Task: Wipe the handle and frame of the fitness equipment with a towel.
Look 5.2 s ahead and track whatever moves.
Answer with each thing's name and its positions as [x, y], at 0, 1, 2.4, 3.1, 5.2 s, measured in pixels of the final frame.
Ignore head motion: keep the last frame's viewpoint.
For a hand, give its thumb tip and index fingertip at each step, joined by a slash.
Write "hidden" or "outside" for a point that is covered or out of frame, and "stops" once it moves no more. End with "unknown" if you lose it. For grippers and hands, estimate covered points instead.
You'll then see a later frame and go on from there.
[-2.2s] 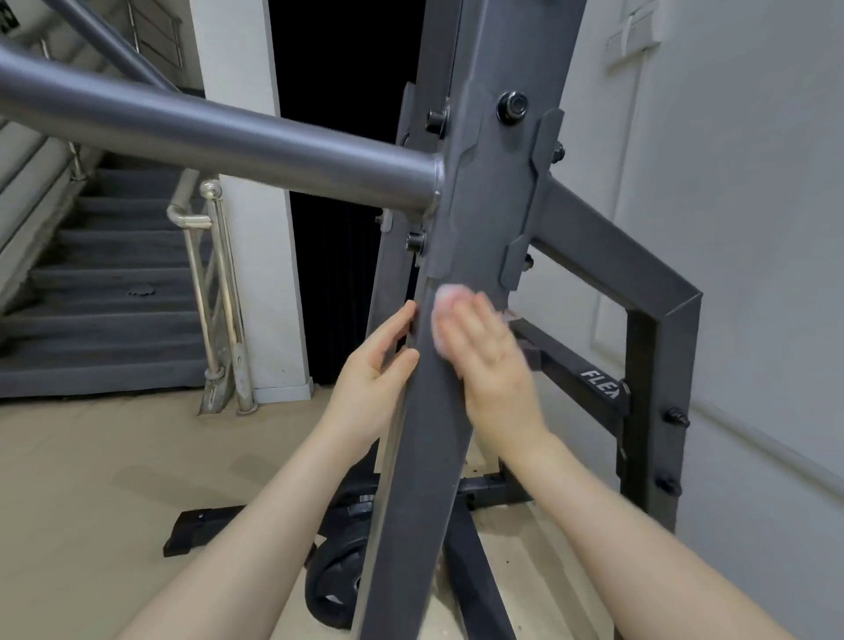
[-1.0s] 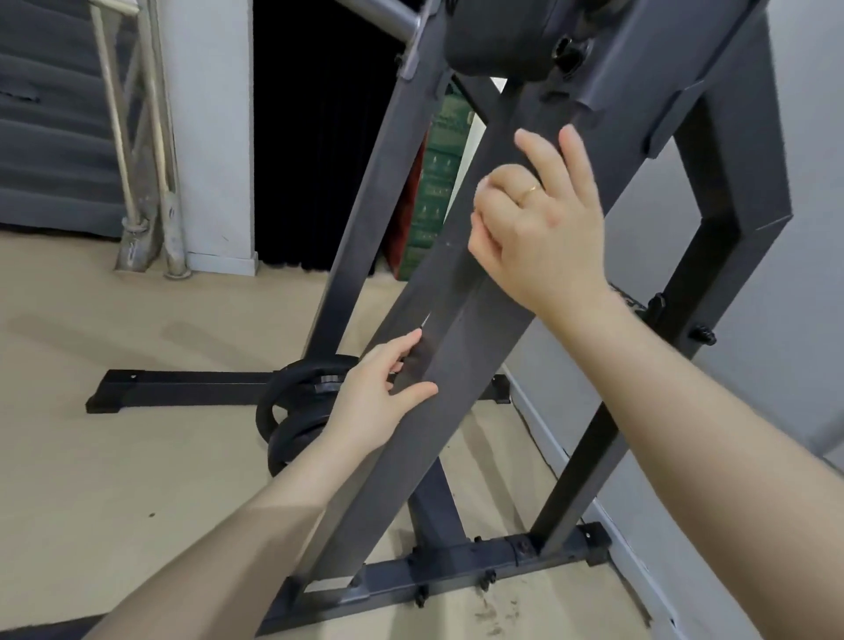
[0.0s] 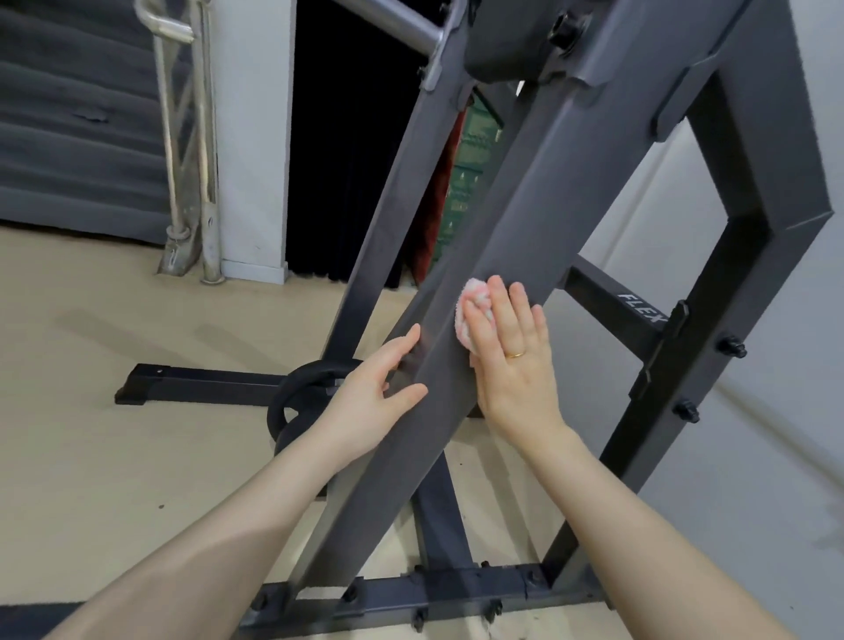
pink and white towel: [473, 311] [414, 339] [421, 342] hidden [375, 495]
left hand: [423, 382]/[420, 321] [398, 450]/[386, 388] [392, 452]/[381, 394] [330, 485]/[341, 415] [335, 501]/[348, 476]
right hand: [482, 336]/[469, 296] [412, 321]/[427, 312] [443, 371]/[413, 346] [391, 431]/[388, 411] [349, 482]/[412, 484]

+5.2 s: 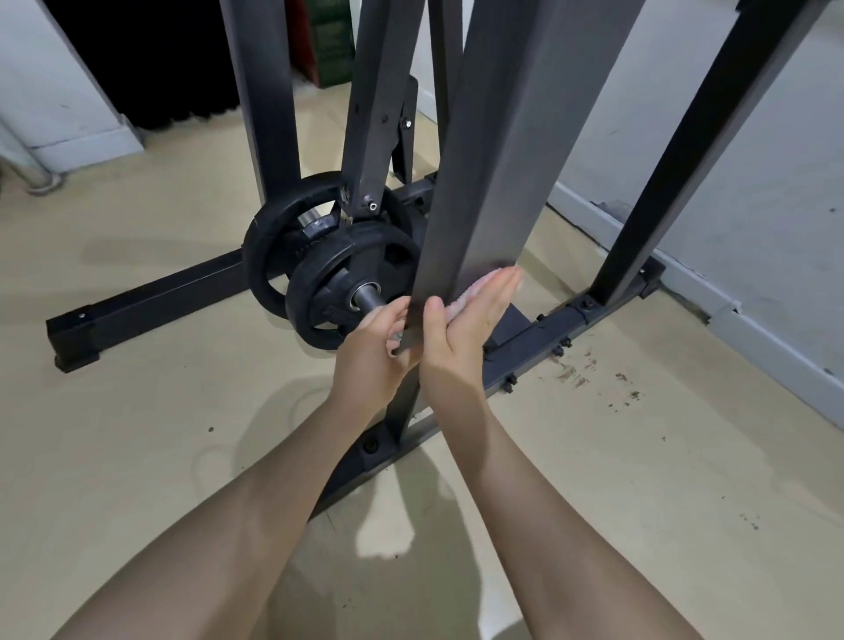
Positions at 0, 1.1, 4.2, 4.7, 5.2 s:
pink and white towel: [471, 296] [463, 248] [466, 351] [451, 378] [436, 405]
left hand: [416, 328]/[411, 299] [404, 341]/[407, 295] unknown
right hand: [432, 297]/[507, 263] [452, 285]/[420, 250] [453, 368]/[464, 349] unknown

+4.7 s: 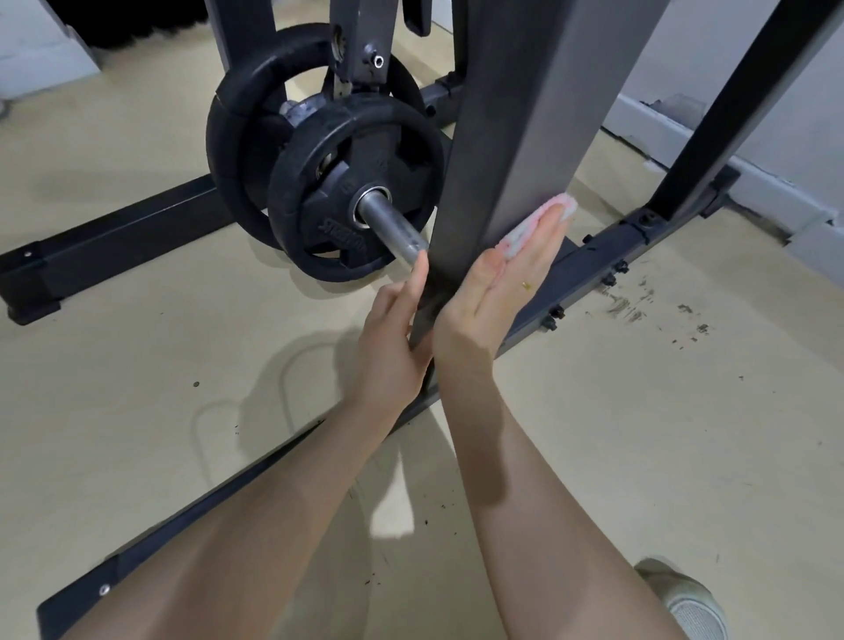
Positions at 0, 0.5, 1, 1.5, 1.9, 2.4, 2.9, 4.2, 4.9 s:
pink and white towel: [496, 298] [476, 336] [474, 334] [456, 336] [454, 319] [434, 332] [418, 326] [490, 38] outside

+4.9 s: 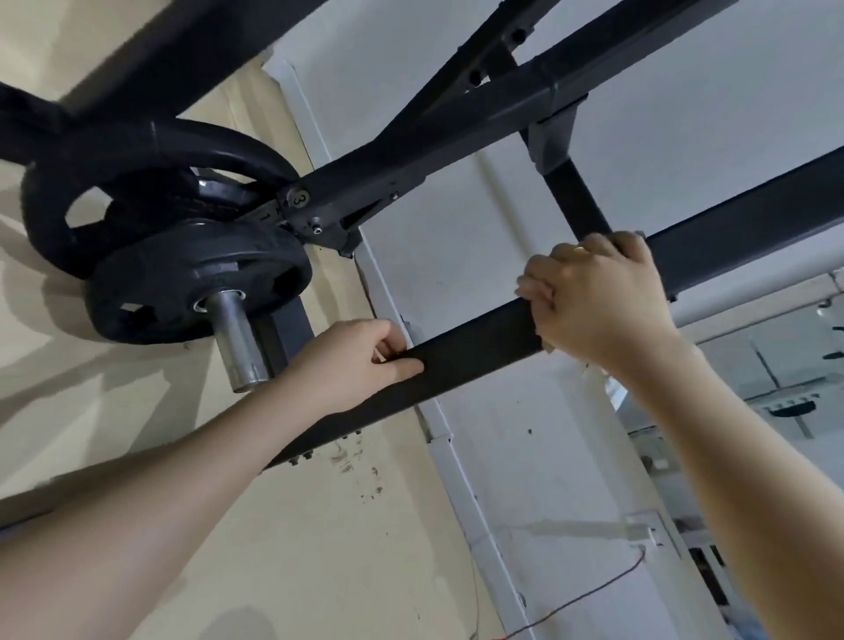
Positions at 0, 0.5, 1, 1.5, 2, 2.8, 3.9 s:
pink and white towel: [531, 290] [728, 188] [797, 146] [806, 181] [589, 315] [253, 402] [381, 354]
left hand: [422, 359]/[408, 350] [548, 286]/[555, 266] [689, 247]/[685, 218] [737, 228]/[730, 205] [502, 326]/[515, 308] [186, 407]/[205, 389] [250, 446]/[257, 380]
right hand: [544, 275]/[544, 297] [638, 227]/[631, 256] [709, 188]/[686, 214] outside/[802, 142] [595, 241]/[607, 258] [191, 457]/[208, 427] [341, 386]/[349, 388]

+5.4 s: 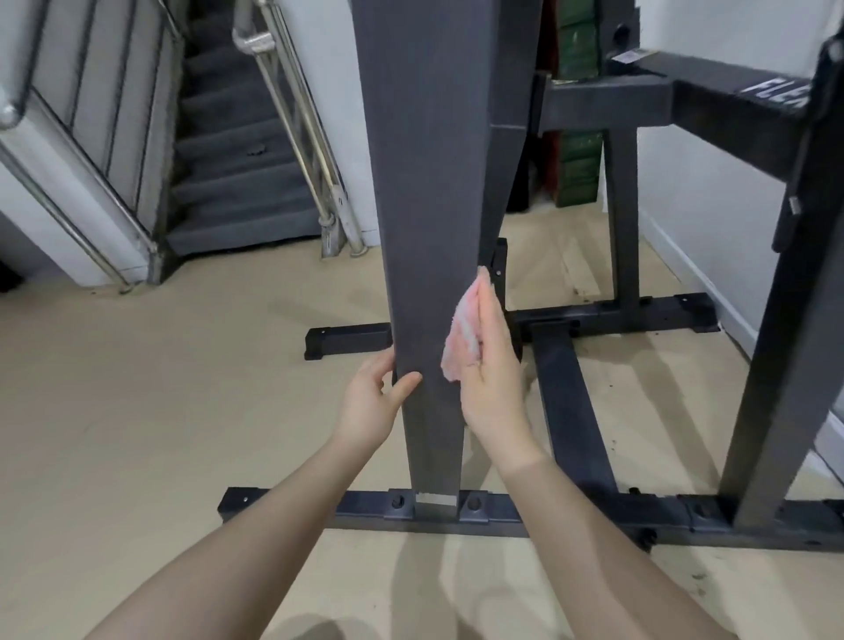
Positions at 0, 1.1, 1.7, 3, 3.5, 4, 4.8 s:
pink and white towel: [463, 333] [455, 465] [470, 278] outside hidden hidden outside
left hand: [417, 370]/[419, 339] [416, 454]/[418, 426] [396, 229]/[366, 176] unknown
right hand: [460, 314]/[464, 273] [441, 471]/[452, 427] [469, 277]/[453, 226] unknown

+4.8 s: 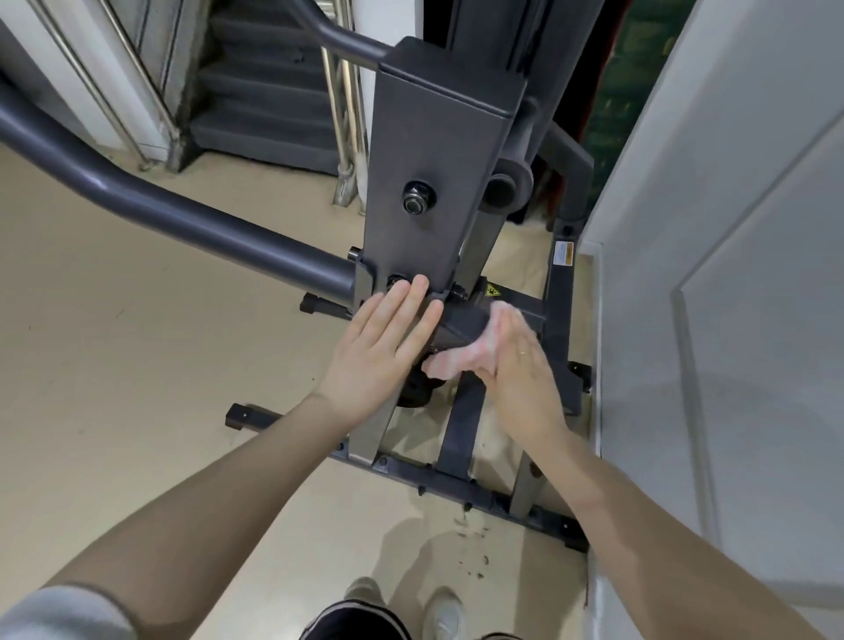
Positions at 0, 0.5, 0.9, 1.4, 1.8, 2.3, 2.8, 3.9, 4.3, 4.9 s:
pink and white towel: [477, 348] [483, 352] [519, 374] [505, 364] [541, 398] [557, 430] [573, 394] [533, 363] [488, 417] [467, 376]
left hand: [404, 324]/[430, 291] [398, 334]/[433, 293] [399, 347]/[432, 296] [429, 381]/[461, 336] [477, 383]/[492, 332] [501, 398]/[517, 352] [491, 409]/[521, 352] [420, 393]/[465, 354] [389, 377]/[435, 341] [401, 394]/[455, 362]
right hand: [480, 362]/[496, 308] [464, 353]/[493, 300] [504, 390]/[529, 341] [497, 383]/[507, 373] [526, 416]/[541, 359] [537, 413]/[534, 388] [539, 434]/[563, 363] [528, 400]/[532, 340] [482, 439]/[459, 408] [464, 384]/[454, 381]

